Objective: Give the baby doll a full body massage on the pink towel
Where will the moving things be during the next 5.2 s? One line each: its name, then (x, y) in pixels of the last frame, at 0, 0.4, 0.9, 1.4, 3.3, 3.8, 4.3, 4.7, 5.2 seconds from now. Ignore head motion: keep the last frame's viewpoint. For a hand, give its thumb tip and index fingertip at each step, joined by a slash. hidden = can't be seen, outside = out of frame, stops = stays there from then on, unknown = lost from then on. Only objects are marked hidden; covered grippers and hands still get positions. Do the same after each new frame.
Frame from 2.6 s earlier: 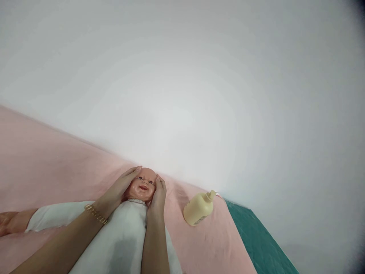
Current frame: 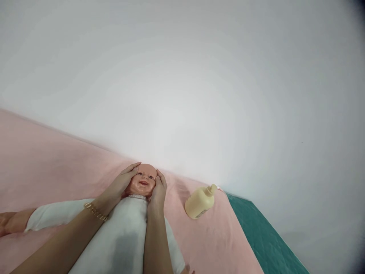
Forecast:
right hand: (157, 174)/(156, 170) (152, 173)/(155, 171) (155, 173)/(154, 171) (156, 175)/(156, 170) (156, 176)/(156, 170) (155, 189)/(161, 179) (144, 196)/(157, 178) (143, 194)/(157, 178) (153, 191)/(158, 179)

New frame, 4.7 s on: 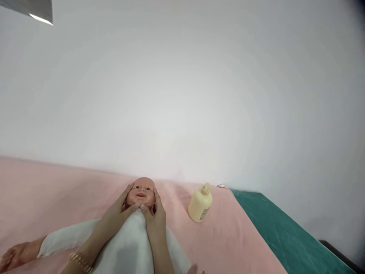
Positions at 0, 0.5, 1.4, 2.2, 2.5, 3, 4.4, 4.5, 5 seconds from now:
baby doll in white outfit: (127, 250) (126, 254) stops
right hand: (142, 207)/(154, 190) (150, 202)/(156, 190) (147, 204)/(155, 190) (143, 207)/(155, 190) (141, 209)/(155, 191) (148, 203)/(155, 190) (147, 204)/(155, 190) (149, 202)/(155, 190) (148, 201)/(155, 190)

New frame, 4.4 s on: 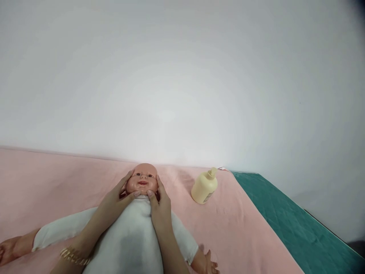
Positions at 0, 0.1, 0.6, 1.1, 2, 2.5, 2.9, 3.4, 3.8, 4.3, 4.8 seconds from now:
left hand: (139, 188)/(132, 171) (137, 186)/(132, 171) (134, 182)/(132, 171) (140, 189)/(132, 172) (138, 187)/(132, 171) (137, 188)/(132, 171) (135, 184)/(132, 171) (138, 188)/(132, 171) (139, 188)/(132, 171) (135, 186)/(131, 172) (130, 182)/(131, 172)
right hand: (150, 190)/(158, 175) (152, 188)/(158, 175) (152, 187)/(158, 175) (147, 192)/(157, 175) (145, 192)/(158, 175) (149, 191)/(158, 175) (156, 187)/(158, 176) (146, 192)/(159, 175) (146, 193)/(158, 175) (152, 189)/(158, 175) (157, 185)/(158, 175)

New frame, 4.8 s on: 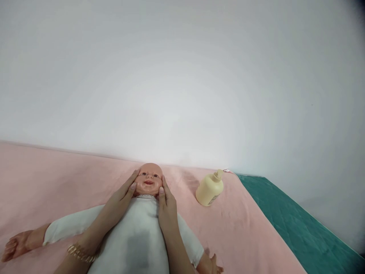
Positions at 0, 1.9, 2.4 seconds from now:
right hand: (162, 185)/(163, 175) outside/(211, 247) (221, 254)/(210, 226)

